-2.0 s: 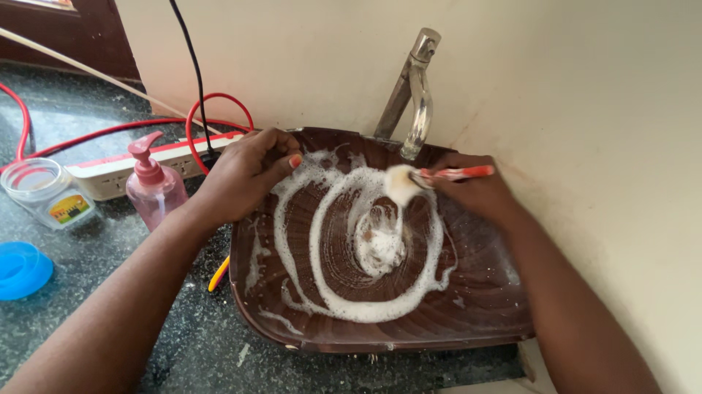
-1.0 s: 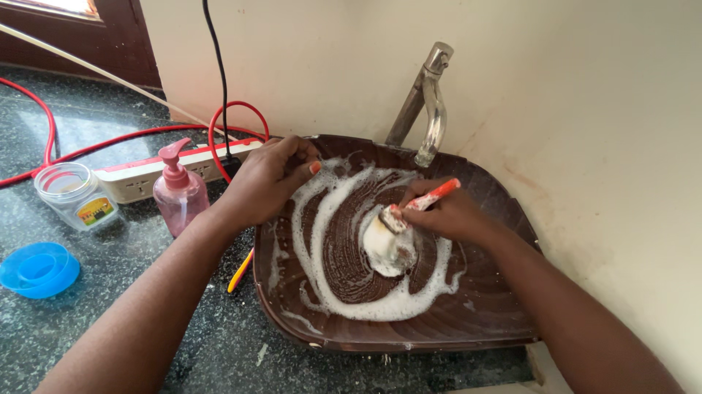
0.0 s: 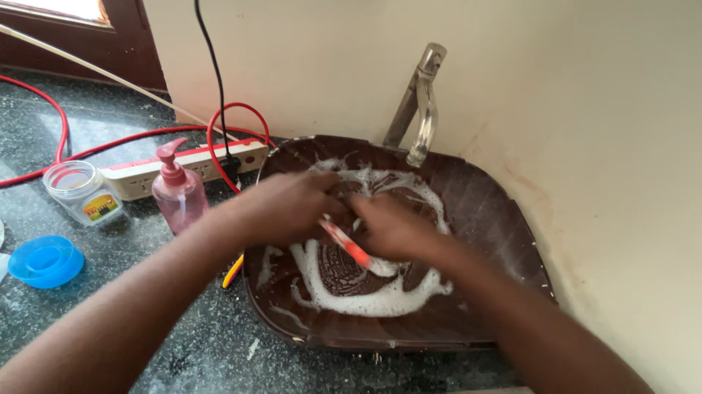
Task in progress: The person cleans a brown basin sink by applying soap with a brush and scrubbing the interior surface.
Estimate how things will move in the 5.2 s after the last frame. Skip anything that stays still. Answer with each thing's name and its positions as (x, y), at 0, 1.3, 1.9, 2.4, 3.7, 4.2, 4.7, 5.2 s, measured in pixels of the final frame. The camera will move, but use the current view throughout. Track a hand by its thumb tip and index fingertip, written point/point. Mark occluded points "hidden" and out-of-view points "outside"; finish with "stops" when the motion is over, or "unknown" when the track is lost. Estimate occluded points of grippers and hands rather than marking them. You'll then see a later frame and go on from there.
red-handled paintbrush: (332, 231) (456, 254) (417, 223) (418, 218) (423, 199) (416, 205) (409, 203) (377, 196)
left hand: (327, 245)/(349, 221) (448, 269)/(462, 265) (416, 244)/(412, 239) (408, 235)/(407, 225) (426, 210)/(423, 194) (415, 216)/(408, 204) (406, 217)/(404, 204) (378, 209)/(378, 195)
right hand: (353, 237)/(349, 217) (447, 194)/(460, 192) (451, 192)/(461, 189) (459, 169)/(471, 172) (461, 165)/(466, 164) (471, 154)/(472, 158) (463, 159)/(467, 160) (461, 159)/(466, 162)

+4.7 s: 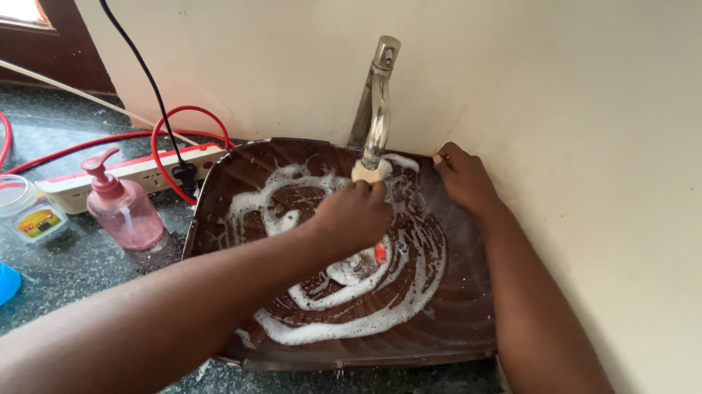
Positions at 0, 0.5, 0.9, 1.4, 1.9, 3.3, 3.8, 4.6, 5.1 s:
red-handled paintbrush: (374, 208) (337, 202) (337, 200) (319, 180) (277, 189) (383, 201) (405, 229) (425, 228) (436, 251)
left hand: (371, 223)/(369, 209) (338, 216)/(339, 201) (337, 212)/(338, 198) (308, 199)/(313, 189) (266, 202)/(265, 190) (379, 216)/(386, 204) (393, 239)/(408, 240) (404, 243)/(432, 238) (428, 256)/(439, 258)
right hand: (434, 158)/(439, 158) (432, 158)/(439, 160) (433, 159)/(439, 160) (433, 159)/(439, 161) (432, 160)/(437, 161) (454, 149)/(455, 155) (463, 153)/(459, 151) stops

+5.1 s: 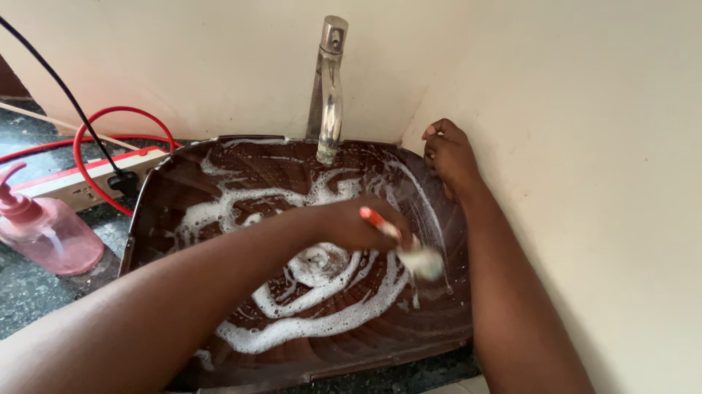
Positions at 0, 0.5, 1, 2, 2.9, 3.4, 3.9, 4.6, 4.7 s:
red-handled paintbrush: (404, 243) (406, 252) (376, 209) (342, 209) (331, 327) (435, 272) (421, 221) (394, 212) (390, 226)
left hand: (396, 249)/(408, 250) (405, 270)/(416, 271) (366, 222)/(377, 216) (331, 218)/(333, 213) (334, 342)/(320, 343) (447, 275)/(456, 285) (418, 228)/(428, 228) (396, 225)/(395, 226) (387, 241)/(392, 245)

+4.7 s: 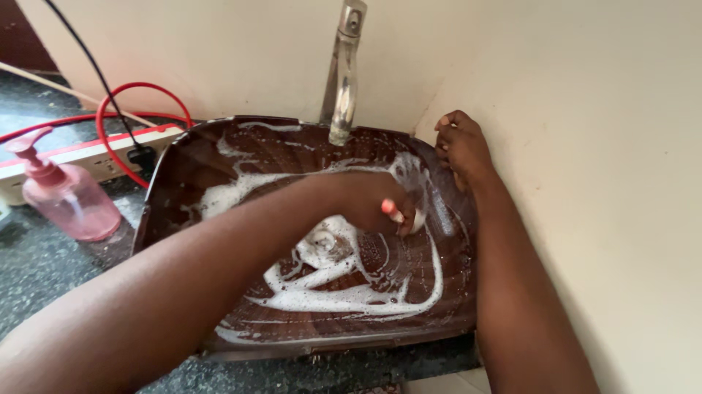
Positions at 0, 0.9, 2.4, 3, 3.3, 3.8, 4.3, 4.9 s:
red-handled paintbrush: (400, 216) (251, 181) (196, 152) (213, 143) (243, 157) (215, 149) (219, 143) (202, 180)
left hand: (397, 231)/(402, 235) (256, 204)/(235, 191) (203, 171)/(193, 146) (223, 159)/(194, 140) (234, 172)/(235, 165) (214, 158)/(192, 148) (225, 154)/(227, 139) (189, 188)/(179, 180)
right hand: (439, 128)/(439, 129) (441, 125)/(440, 126) (441, 129)/(438, 126) (439, 123)/(438, 129) (439, 125)/(439, 129) (410, 131)/(415, 139) (349, 161)/(364, 166) (349, 151)/(333, 112)

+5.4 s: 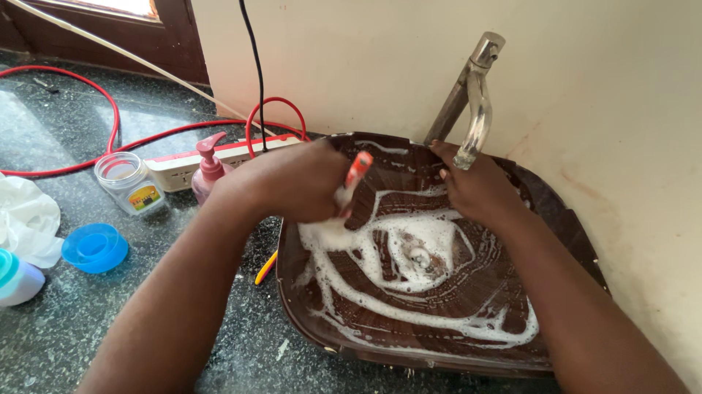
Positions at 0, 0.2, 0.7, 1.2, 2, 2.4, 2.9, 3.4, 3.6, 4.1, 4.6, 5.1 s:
red-handled paintbrush: (343, 198) (340, 195) (362, 179) (358, 189) (341, 190) (347, 200) (335, 192) (333, 188) (349, 214) (368, 174) (375, 226) (329, 197)
left hand: (335, 208)/(315, 205) (335, 206)/(322, 209) (346, 182)/(360, 170) (339, 194)/(352, 189) (324, 187)/(332, 180) (343, 215)/(342, 202) (337, 206)/(308, 189) (334, 202)/(309, 185) (351, 233)/(328, 208) (371, 182)/(376, 171) (359, 228)/(380, 226) (360, 200)/(344, 185)

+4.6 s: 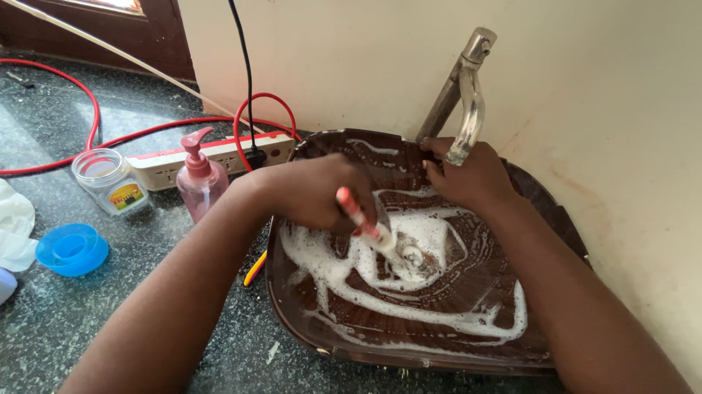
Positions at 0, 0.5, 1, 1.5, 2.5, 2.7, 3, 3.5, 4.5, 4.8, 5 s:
red-handled paintbrush: (370, 227) (323, 197) (384, 207) (346, 208) (320, 213) (326, 191) (346, 240) (298, 217) (300, 188) (329, 163) (356, 203)
left hand: (353, 228)/(374, 226) (355, 200)/(338, 185) (384, 218)/(380, 202) (356, 208)/(336, 204) (342, 197)/(331, 197) (345, 169)/(341, 178) (364, 228)/(349, 242) (306, 205)/(301, 217) (316, 179)/(313, 176) (341, 150)/(331, 159) (363, 202)/(366, 199)

